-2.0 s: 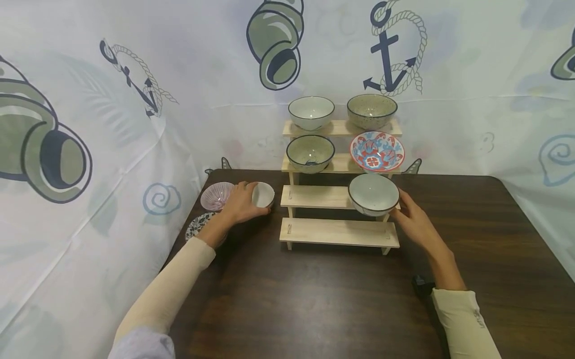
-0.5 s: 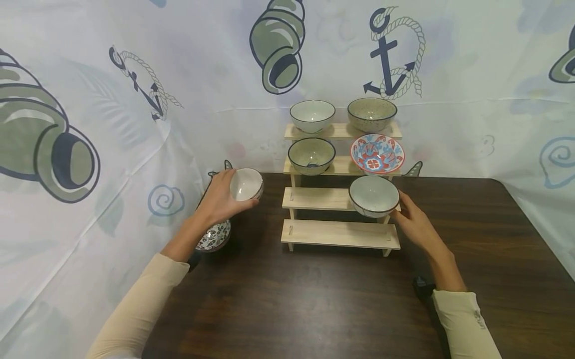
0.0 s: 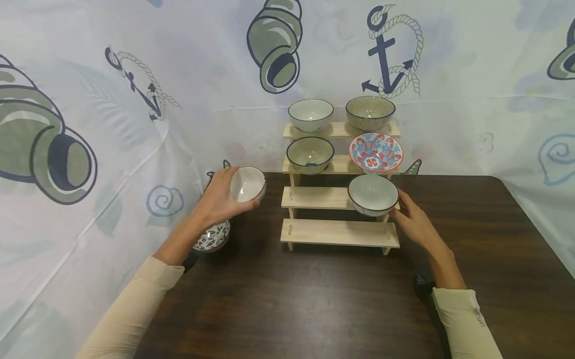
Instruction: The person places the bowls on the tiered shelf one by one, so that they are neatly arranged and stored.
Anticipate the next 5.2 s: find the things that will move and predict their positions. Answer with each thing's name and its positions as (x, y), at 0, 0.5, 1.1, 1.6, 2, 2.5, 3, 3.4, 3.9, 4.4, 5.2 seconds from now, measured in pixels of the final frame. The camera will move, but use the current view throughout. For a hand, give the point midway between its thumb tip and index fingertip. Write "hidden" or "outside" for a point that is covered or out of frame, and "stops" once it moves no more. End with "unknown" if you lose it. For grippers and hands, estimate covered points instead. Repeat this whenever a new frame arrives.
white bowl with brown rim: (245, 185) (243, 187) (251, 193) (263, 197) (272, 200) (287, 203) (299, 204) (303, 204) (306, 201) (309, 198) (311, 194)
left hand: (242, 184) (241, 186) (249, 192) (262, 199) (271, 201) (286, 203) (297, 204) (301, 204) (305, 201) (307, 199) (310, 196)

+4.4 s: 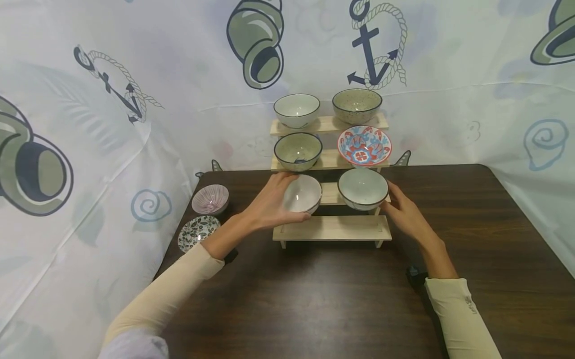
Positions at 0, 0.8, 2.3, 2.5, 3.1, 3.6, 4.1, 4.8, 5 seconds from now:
left hand: (297, 196) (299, 193) (288, 193) (280, 193) (262, 194) (244, 198) (232, 202) (220, 210) (217, 213)

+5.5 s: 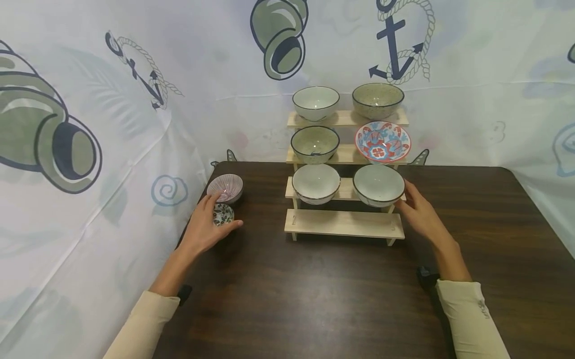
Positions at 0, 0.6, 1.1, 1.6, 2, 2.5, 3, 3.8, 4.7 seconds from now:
black and white floral bowl: (215, 217) (215, 217) (215, 219) (217, 215) (222, 209) (229, 204) (234, 203) (248, 205) (269, 214)
left hand: (223, 206) (219, 215) (218, 217) (219, 214) (224, 209) (231, 204) (233, 201) (249, 203) (269, 215)

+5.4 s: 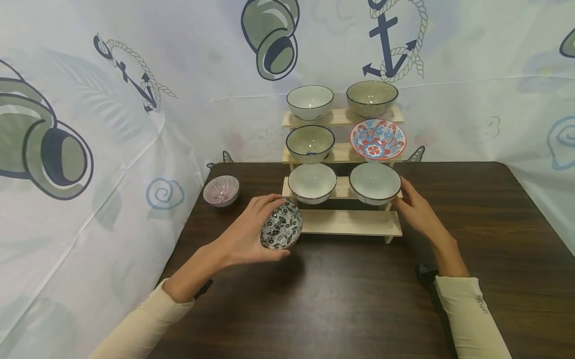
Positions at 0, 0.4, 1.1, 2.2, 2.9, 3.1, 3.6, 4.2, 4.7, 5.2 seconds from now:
black and white floral bowl: (279, 225) (287, 231) (305, 235) (331, 238) (345, 238) (348, 238) (356, 238) (365, 235) (368, 232) (374, 226)
left hand: (280, 225) (288, 230) (306, 235) (330, 239) (342, 239) (345, 239) (353, 240) (361, 238) (364, 233) (369, 229)

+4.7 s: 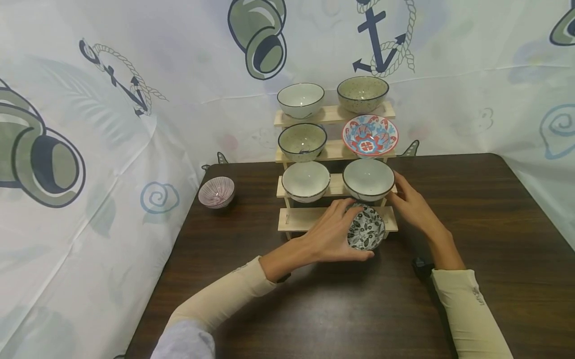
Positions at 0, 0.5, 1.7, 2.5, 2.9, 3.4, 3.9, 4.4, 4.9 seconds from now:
black and white floral bowl: (363, 228) (368, 223) (374, 218) stops
left hand: (359, 230) (364, 225) (372, 223) (352, 226) (343, 234) (336, 238) (328, 240) (315, 238) (301, 232)

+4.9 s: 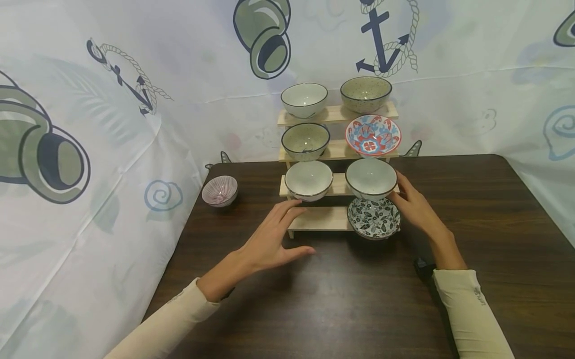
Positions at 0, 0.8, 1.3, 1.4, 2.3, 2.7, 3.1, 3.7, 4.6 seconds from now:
left hand: (303, 230) (277, 209) (262, 200) (259, 199) (242, 193) (237, 192) (231, 191) (226, 187) (221, 191)

